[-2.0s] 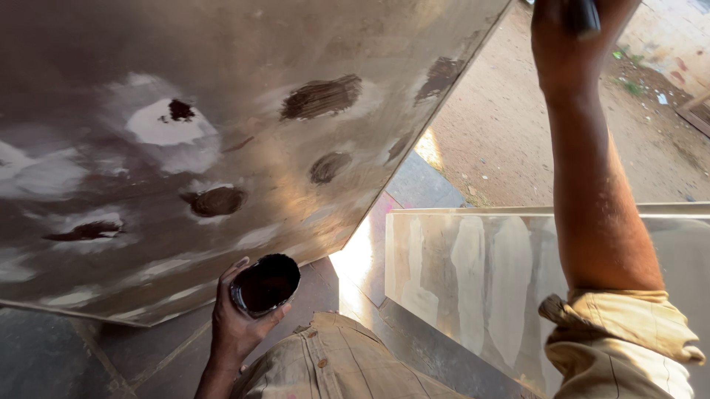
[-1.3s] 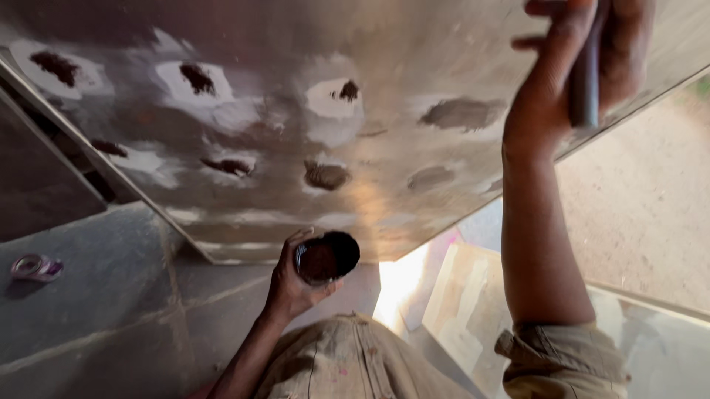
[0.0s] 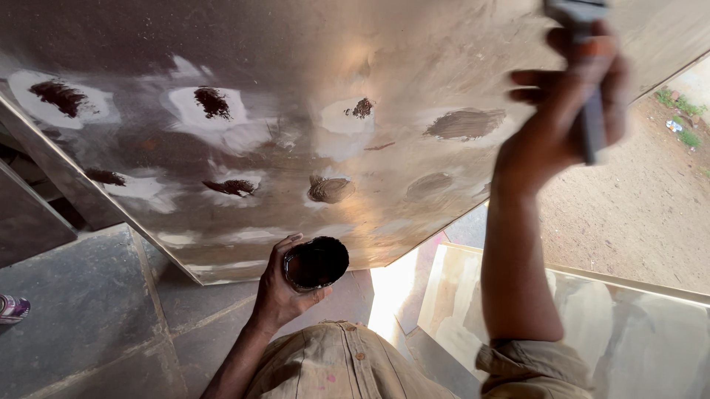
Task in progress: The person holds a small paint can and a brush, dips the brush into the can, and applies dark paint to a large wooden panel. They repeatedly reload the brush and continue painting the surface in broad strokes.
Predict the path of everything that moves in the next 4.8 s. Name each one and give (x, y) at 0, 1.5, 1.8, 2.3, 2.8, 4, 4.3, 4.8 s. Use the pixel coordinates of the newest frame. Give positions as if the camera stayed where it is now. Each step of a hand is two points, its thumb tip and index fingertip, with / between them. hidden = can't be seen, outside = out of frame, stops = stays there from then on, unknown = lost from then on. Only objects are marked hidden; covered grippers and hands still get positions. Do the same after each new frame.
small open can of dark paint: (315, 265) (305, 269) (324, 267) (331, 270) (337, 277) (342, 284) (344, 285) (346, 280)
wide paintbrush with grey handle: (581, 28) (429, 193) (458, 183) (421, 197) (418, 222) (498, 212) (478, 220) (477, 225)
left hand: (330, 291)/(300, 240) (316, 298)/(296, 243) (335, 295)/(316, 242) (344, 298)/(324, 246) (351, 302)/(330, 251) (357, 310)/(333, 259) (359, 309)/(332, 262) (357, 305)/(338, 255)
right hand: (574, 54)/(565, 27) (449, 212)/(448, 200) (466, 204)/(463, 188) (443, 220)/(439, 205) (422, 236)/(426, 227) (492, 218)/(494, 211) (477, 228)/(479, 221) (477, 235)/(480, 225)

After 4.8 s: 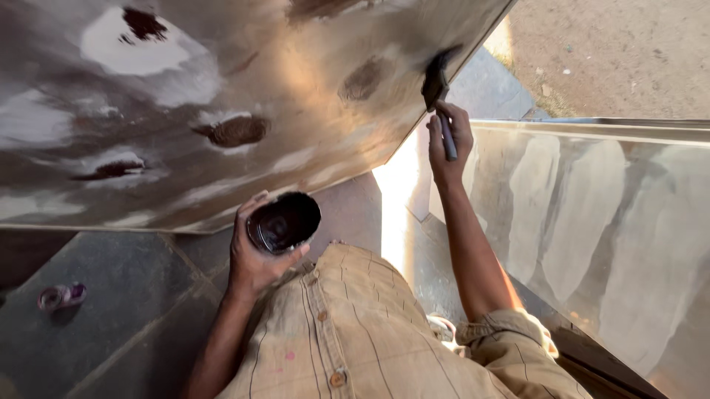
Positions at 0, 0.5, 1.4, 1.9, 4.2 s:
small open can of dark paint: (283, 223) (219, 233) (184, 246) (168, 257) (46, 293)
wide paintbrush with grey handle: (438, 104) (399, 135) (285, 141) (189, 186) (112, 250)
left hand: (304, 245)/(264, 199) (242, 256)/(199, 211) (211, 268)/(154, 230) (193, 277)/(139, 242) (80, 299)/(15, 273)
right hand: (440, 117)/(442, 103) (404, 152)/(401, 138) (293, 162)/(287, 157) (206, 199)/(196, 197) (92, 252)/(84, 234)

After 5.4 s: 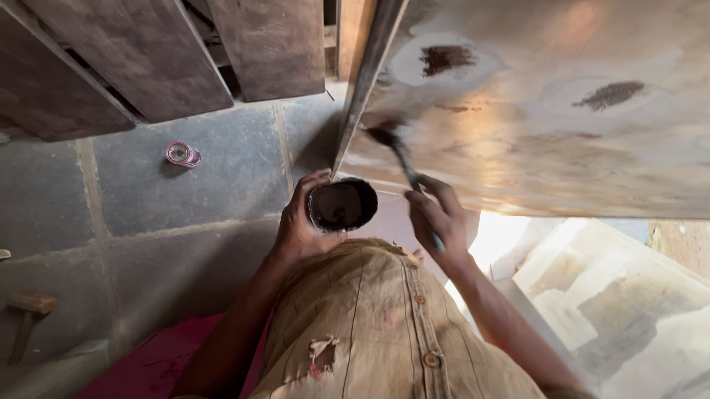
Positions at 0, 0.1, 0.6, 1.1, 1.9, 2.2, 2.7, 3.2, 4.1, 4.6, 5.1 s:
small open can of dark paint: (342, 205) (339, 204) (338, 202) (344, 201) (342, 202) (344, 205) (349, 201) (351, 206) (348, 208) (358, 214) (367, 214)
wide paintbrush with grey handle: (410, 175) (416, 176) (425, 176) (439, 181) (408, 176) (482, 170) (500, 161) (455, 165) (489, 162) (464, 160) (487, 153)
left hand: (347, 230)/(323, 178) (347, 229)/(322, 178) (346, 225)/(320, 175) (353, 225)/(327, 174) (352, 226)/(325, 177) (356, 229)/(328, 177) (360, 227)/(333, 175) (361, 232)/(333, 180) (359, 234)/(332, 183) (368, 239)/(342, 185) (376, 241)/(353, 186)
right hand: (410, 196)/(407, 190) (411, 196)/(409, 189) (418, 198)/(416, 192) (430, 201)/(429, 195) (413, 198)/(408, 190) (474, 196)/(476, 196) (475, 178)/(475, 177) (442, 181)/(444, 186) (458, 183)/(457, 180) (478, 184)/(476, 184) (487, 186)/(489, 183)

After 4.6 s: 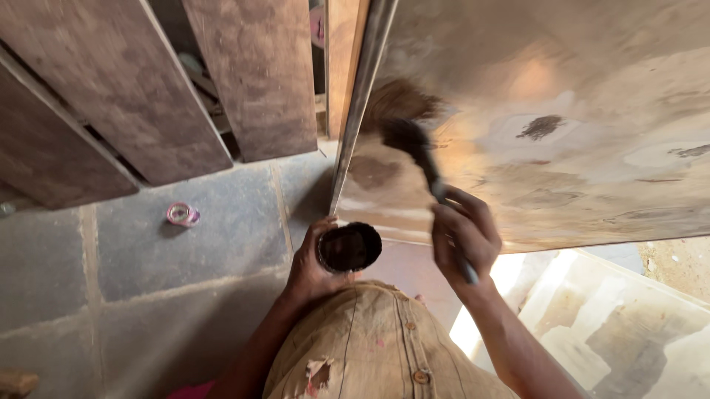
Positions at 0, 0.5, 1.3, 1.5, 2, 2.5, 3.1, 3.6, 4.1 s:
small open can of dark paint: (348, 248) (356, 248) (369, 243) (372, 240) (377, 241) (378, 239) (384, 242) (382, 246) (408, 249)
wide paintbrush with grey handle: (435, 186) (453, 178) (510, 206) (564, 204) (546, 203) (504, 202) (481, 210) (553, 217) (661, 219)
left hand: (359, 272)/(332, 222) (367, 274)/(342, 222) (376, 270)/(360, 216) (382, 267)/(367, 211) (386, 268)/(369, 212) (386, 264)/(367, 210) (390, 268)/(376, 212) (390, 272)/(376, 217) (416, 277)/(408, 223)
right hand: (450, 206)/(448, 205) (457, 207)/(458, 203) (527, 230)/(532, 219) (549, 230)/(552, 216) (528, 226)/(530, 212) (514, 225)/(513, 214) (503, 233)/(504, 223) (556, 242)/(560, 228) (617, 236)/(635, 225)

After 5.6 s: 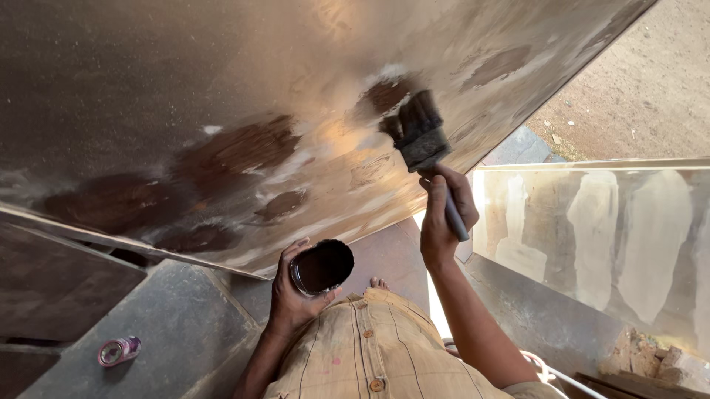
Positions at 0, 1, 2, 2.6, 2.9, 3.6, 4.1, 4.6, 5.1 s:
small open can of dark paint: (321, 268) (325, 258) (303, 261) (301, 255) (291, 260) (285, 265) (282, 262) (277, 268) (282, 266)
wide paintbrush with grey handle: (428, 163) (449, 157) outside outside outside outside outside hidden outside
left hand: (340, 289)/(308, 246) (343, 276)/(310, 233) (320, 280)/(286, 238) (306, 262)/(293, 229) (298, 266)/(287, 233) (291, 266)/(279, 235) (283, 264)/(272, 233) (290, 291)/(264, 244) (296, 288)/(270, 239)
right hand: (422, 188)/(416, 178) (464, 172)/(460, 161) outside outside outside outside outside unknown

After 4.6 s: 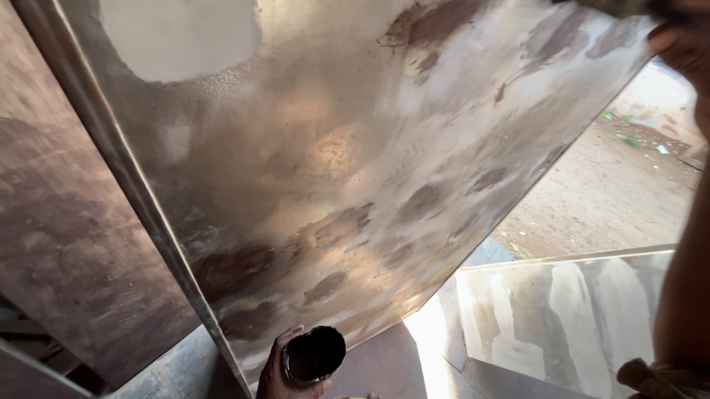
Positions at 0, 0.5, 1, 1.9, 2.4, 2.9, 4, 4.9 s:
small open can of dark paint: (313, 356) (319, 354) (314, 360) (310, 361) (307, 361) (305, 364) (290, 372) (288, 370)
wide paintbrush with grey handle: (621, 7) (573, 46) (500, 100) (475, 127) (475, 121) (484, 115) (327, 38) (331, 71)
left hand: (328, 380)/(299, 332) (334, 376)/(306, 327) (330, 381)/(299, 334) (327, 384)/(296, 337) (317, 370)/(295, 332) (318, 377)/(290, 337) (310, 398)/(266, 354) (308, 397)/(265, 352)
right hand: (612, 54)/(624, 30) (580, 82)/(591, 76) (548, 102)/(565, 92) (507, 126)/(520, 118) (497, 128)/(499, 128) (498, 131)/(509, 131) (367, 145)/(338, 123) (366, 143)/(343, 138)

